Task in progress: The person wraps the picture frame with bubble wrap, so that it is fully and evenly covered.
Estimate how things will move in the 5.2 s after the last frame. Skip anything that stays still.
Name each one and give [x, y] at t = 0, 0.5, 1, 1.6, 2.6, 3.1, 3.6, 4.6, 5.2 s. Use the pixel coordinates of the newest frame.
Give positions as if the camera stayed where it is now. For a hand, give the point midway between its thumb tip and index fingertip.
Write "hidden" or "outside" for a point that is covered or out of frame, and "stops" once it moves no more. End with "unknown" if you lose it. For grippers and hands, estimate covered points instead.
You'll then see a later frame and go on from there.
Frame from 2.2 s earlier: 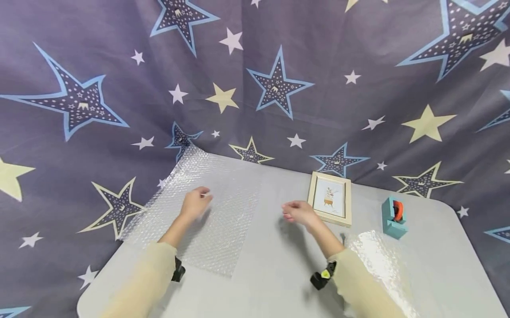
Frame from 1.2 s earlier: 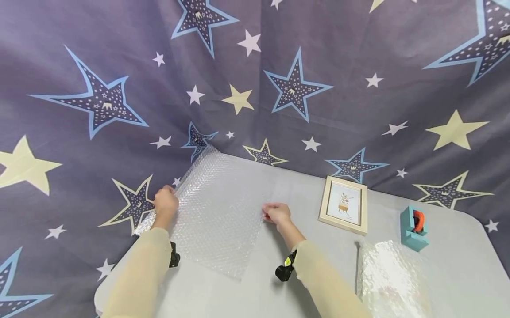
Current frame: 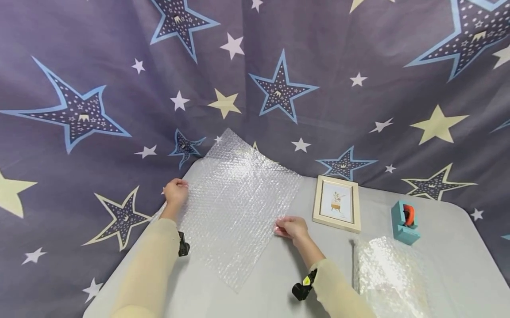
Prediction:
wooden picture frame: [336, 203] [336, 203] [336, 203] [336, 203] [336, 203] [337, 202] [336, 198] [276, 188] [237, 191]
left hand: [180, 185] [180, 185] [184, 185] [214, 201] [303, 197] [309, 201] [309, 197] [248, 189] [210, 195]
right hand: [271, 222] [269, 218] [272, 216] [292, 211] [357, 203] [352, 206] unknown

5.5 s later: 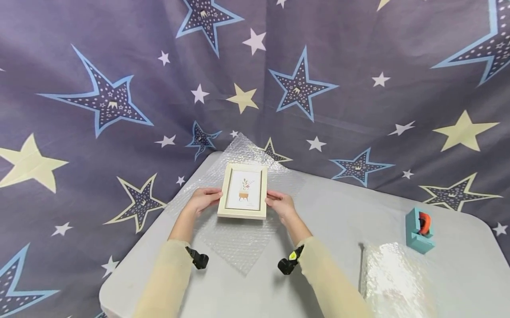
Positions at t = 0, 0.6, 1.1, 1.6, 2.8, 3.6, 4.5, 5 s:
left hand: [217, 192] [217, 198] [217, 201] [216, 203] [217, 204] [216, 202] [220, 208] [220, 209]
right hand: [260, 195] [257, 198] [257, 200] [256, 201] [258, 204] [257, 201] [264, 237] [259, 238]

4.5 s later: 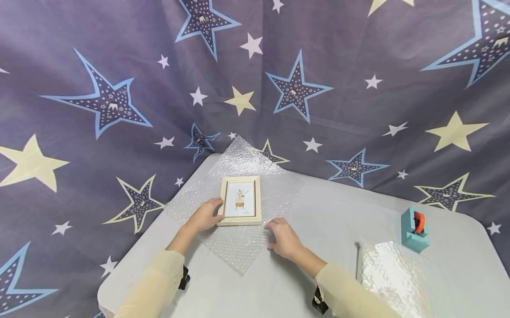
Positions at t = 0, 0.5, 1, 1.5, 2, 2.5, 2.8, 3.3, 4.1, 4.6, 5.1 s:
left hand: [219, 208] [219, 209] [218, 208] [218, 204] [221, 206] [221, 209] [224, 214] [224, 214] [217, 172] [215, 169] [231, 166]
right hand: [262, 237] [257, 238] [257, 240] [256, 220] [259, 211] [255, 209] [252, 217] stops

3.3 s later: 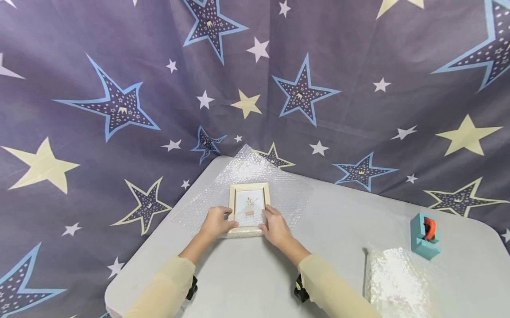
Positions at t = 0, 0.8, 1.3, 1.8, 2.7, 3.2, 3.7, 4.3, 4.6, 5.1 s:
clear bubble wrap sheet: [247, 204] [247, 203] [248, 203] [248, 205] [246, 207] [246, 208] [250, 209] [269, 213] [277, 214] [274, 214]
wooden picture frame: [249, 208] [249, 209] [249, 210] [250, 210] [249, 209] [249, 209] [252, 208] [272, 213] [281, 215] [276, 215]
left hand: [230, 217] [222, 174] [221, 172] [237, 169] [246, 183] [243, 211] [250, 213] [270, 218] [278, 220] [274, 220]
right hand: [256, 218] [259, 219] [260, 219] [258, 219] [257, 218] [258, 216] [260, 218] [279, 224] [287, 227] [284, 225]

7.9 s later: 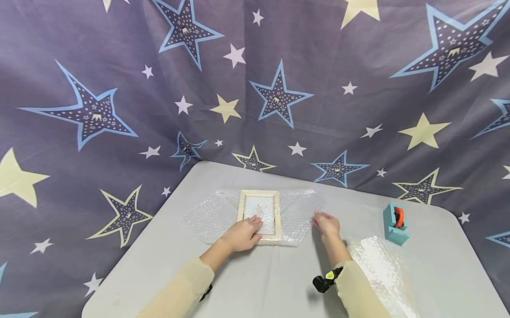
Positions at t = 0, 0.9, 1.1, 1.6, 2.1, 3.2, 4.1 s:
clear bubble wrap sheet: [257, 216] [250, 217] stops
left hand: [257, 227] [257, 228] [256, 229] [255, 231] [249, 212] stops
right hand: [312, 213] [277, 197] [262, 201] [254, 214] [254, 216] [267, 217] [263, 217]

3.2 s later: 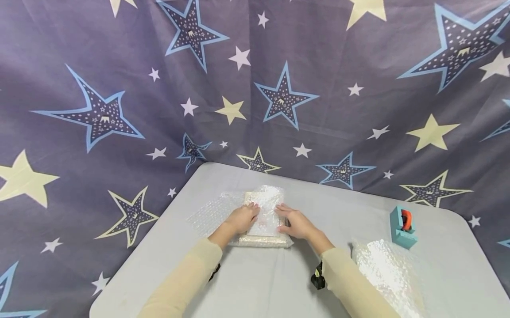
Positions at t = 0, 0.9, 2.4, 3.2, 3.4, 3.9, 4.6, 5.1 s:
left hand: [254, 213] [253, 212] [216, 214] [186, 213] [186, 216] [189, 216] [201, 206] [212, 200]

